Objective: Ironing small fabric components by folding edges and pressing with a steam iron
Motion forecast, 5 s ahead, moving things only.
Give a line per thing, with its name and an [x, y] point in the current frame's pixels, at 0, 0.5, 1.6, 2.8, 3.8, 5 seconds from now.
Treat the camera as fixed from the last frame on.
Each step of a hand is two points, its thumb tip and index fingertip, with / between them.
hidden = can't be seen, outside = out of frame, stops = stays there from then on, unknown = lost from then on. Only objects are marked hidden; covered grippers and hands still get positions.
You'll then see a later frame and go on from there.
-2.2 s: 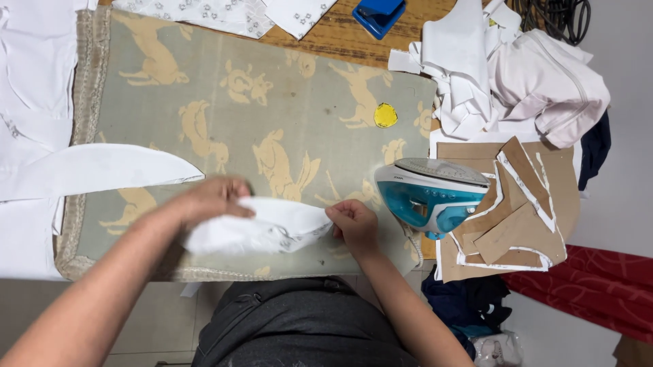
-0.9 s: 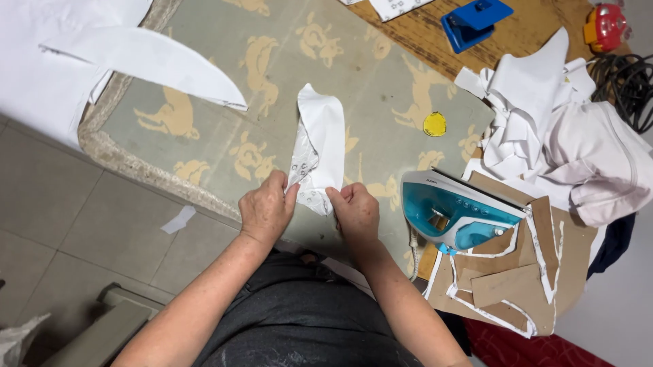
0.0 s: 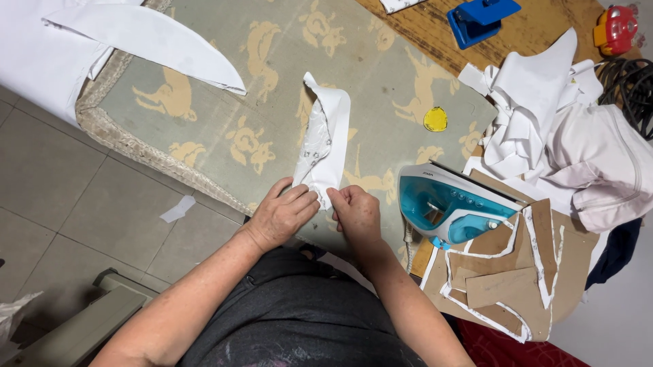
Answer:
left hand: [317, 208]/[319, 203] [317, 222]/[322, 206] [311, 199]/[302, 198] stops
right hand: [329, 190]/[334, 206] [325, 209]/[329, 226] [333, 200]/[329, 194] [320, 199]/[321, 188] [318, 206]/[323, 188] [317, 207]/[324, 189]

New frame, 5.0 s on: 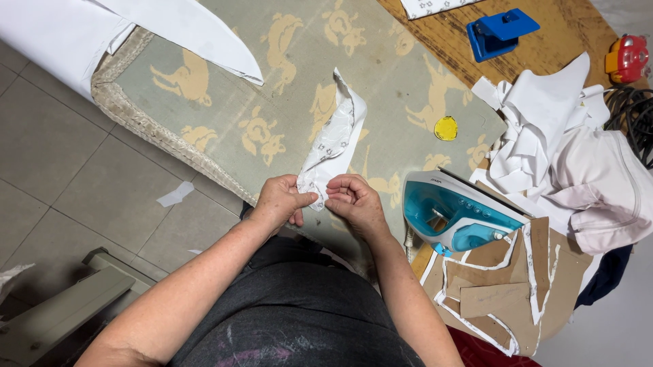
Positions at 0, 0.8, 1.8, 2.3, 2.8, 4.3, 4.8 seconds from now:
left hand: [315, 198]/[311, 191] [315, 199]/[311, 193] [316, 193]/[307, 171] [315, 193]/[305, 171] [310, 206]/[313, 203] [303, 215]/[311, 210] [302, 201]/[311, 199]
right hand: [323, 202]/[331, 186] [320, 202]/[329, 185] [318, 209]/[325, 188] [319, 197]/[325, 188] [318, 194]/[326, 187] [315, 189]/[317, 186] [315, 190]/[318, 186]

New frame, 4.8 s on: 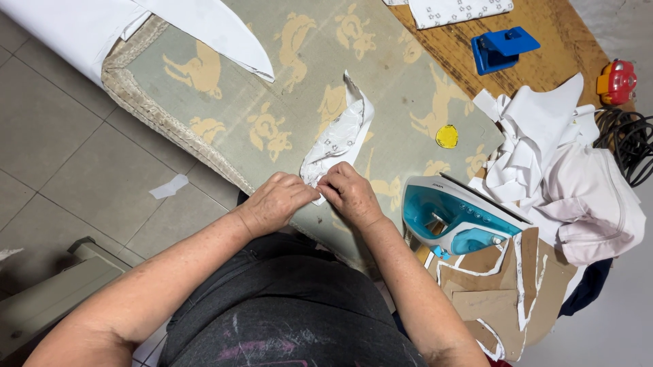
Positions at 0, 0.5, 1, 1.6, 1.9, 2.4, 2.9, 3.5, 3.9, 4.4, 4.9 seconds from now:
left hand: [308, 198]/[316, 197] [308, 201]/[316, 202] [308, 200]/[316, 203] [311, 201]/[316, 202] [311, 204]/[313, 203] [309, 205]/[312, 204] [308, 206]/[311, 205] [321, 202]/[316, 203] [312, 205]/[312, 206] [310, 209]/[313, 206] [308, 211]/[313, 208]

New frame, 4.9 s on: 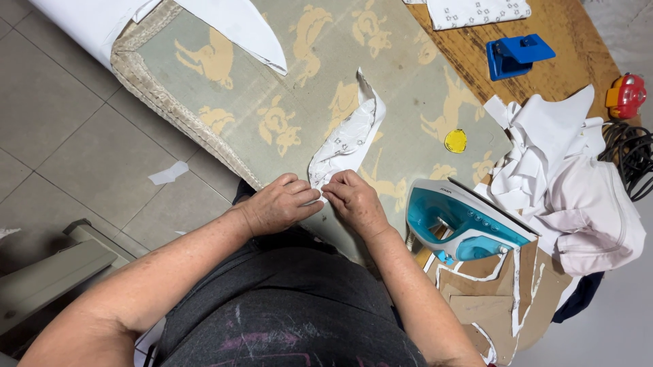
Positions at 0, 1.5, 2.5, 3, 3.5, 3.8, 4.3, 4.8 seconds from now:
teal and white steam iron: [464, 220] [464, 220] [464, 220] [464, 220] [372, 236] [368, 243] [365, 239] [357, 239]
left hand: [314, 208]/[319, 205] [308, 196]/[316, 198] [306, 192]/[320, 192] [299, 195]/[320, 195] [293, 191]/[321, 191] [296, 193]/[319, 192] [293, 193]/[317, 193] [307, 188]/[313, 190]
right hand: [324, 193]/[323, 190] [329, 199]/[327, 186] [331, 208]/[326, 197] [418, 226]/[455, 233] [357, 254]/[386, 226] [351, 256]/[371, 224] stops

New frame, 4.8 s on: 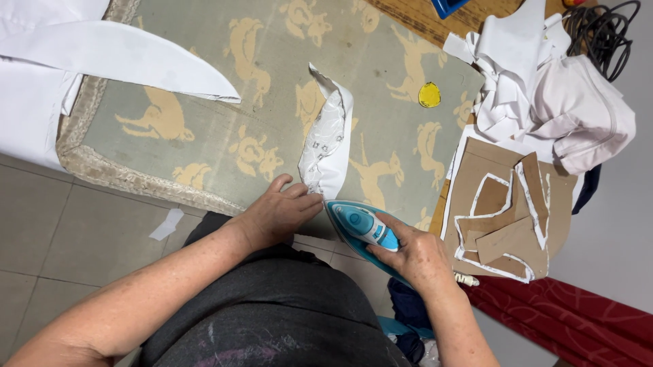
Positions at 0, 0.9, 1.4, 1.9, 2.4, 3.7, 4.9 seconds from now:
teal and white steam iron: [377, 236] [367, 244] [365, 243] [364, 243] [362, 240] [359, 238] [356, 229]
left hand: [311, 206]/[318, 206] [301, 210]/[322, 205] [325, 186]/[303, 169] [320, 188]/[313, 162] [326, 172]/[309, 143] [319, 171]/[308, 136] [321, 170]/[307, 131]
right hand: [375, 251]/[379, 215] [362, 252]/[373, 222] [361, 250]/[367, 219] [357, 250]/[367, 221] [354, 247]/[368, 220] [352, 245]/[366, 217] [348, 233]/[366, 211]

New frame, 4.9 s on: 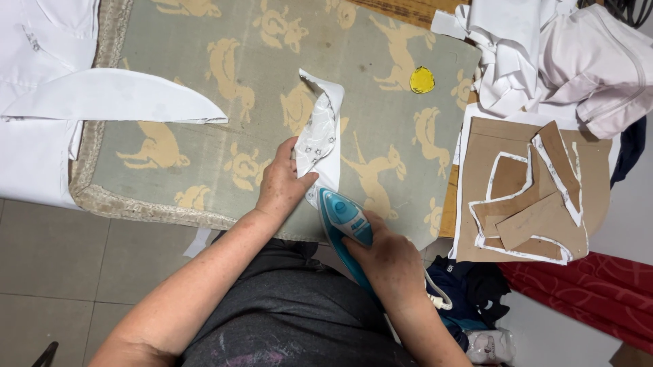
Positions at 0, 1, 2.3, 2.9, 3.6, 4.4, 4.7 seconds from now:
small white patterned fabric piece: [320, 136] [322, 137] [324, 137] [328, 137] [327, 140] [332, 154] [331, 156]
teal and white steam iron: [353, 231] [353, 233] [352, 229] [359, 236] [466, 167] stops
left hand: [315, 176]/[296, 139] [310, 177]/[296, 141] [307, 176]/[296, 141] [315, 183]/[306, 148] [311, 180]/[302, 151] [320, 189]/[308, 183] [320, 192]/[306, 188]
right hand: [344, 236]/[363, 211] [346, 239]/[361, 211] [343, 233]/[361, 208] [351, 241]/[368, 216] [439, 189]/[461, 188] [331, 219]/[337, 231] [350, 213]/[358, 206]

